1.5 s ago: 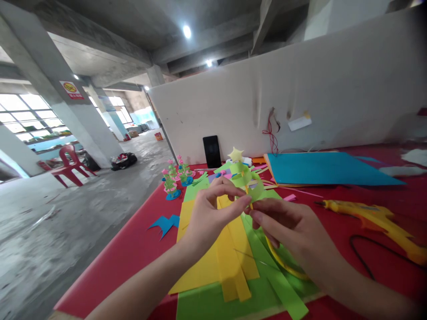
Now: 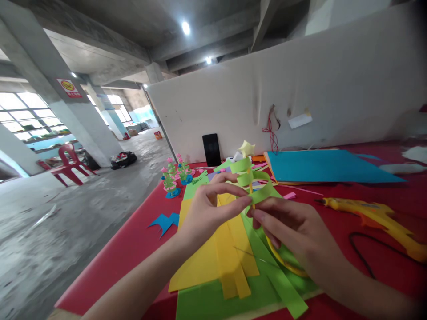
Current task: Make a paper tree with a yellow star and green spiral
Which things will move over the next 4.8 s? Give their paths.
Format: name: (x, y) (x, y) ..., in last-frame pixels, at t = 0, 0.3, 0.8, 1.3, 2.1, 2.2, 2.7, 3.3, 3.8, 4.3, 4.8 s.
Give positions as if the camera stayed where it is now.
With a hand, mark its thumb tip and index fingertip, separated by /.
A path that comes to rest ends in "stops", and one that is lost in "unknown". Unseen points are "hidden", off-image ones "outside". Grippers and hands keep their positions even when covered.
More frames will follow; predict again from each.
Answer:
green spiral paper tree with yellow star: (251, 180) (251, 180) (252, 181) (251, 181) (252, 180) (252, 180) (256, 181) (258, 183) (260, 182) (252, 178) (253, 176)
left hand: (250, 198)/(249, 203) (249, 197)/(249, 202) (251, 199)/(251, 203) (253, 199)/(252, 201) (255, 198)/(249, 200) (255, 198)/(248, 199) (253, 198)/(242, 206) (254, 201)/(254, 202) (255, 200)/(248, 194) (253, 200)/(252, 198) (243, 188)/(252, 198)
right hand: (254, 212)/(252, 223) (252, 211)/(251, 223) (251, 211)/(255, 222) (253, 212)/(253, 219) (254, 211)/(255, 219) (254, 212)/(255, 220) (258, 209)/(251, 213) (258, 210)/(255, 210) (257, 210)/(253, 211) (255, 212)/(259, 234) (254, 207)/(253, 217)

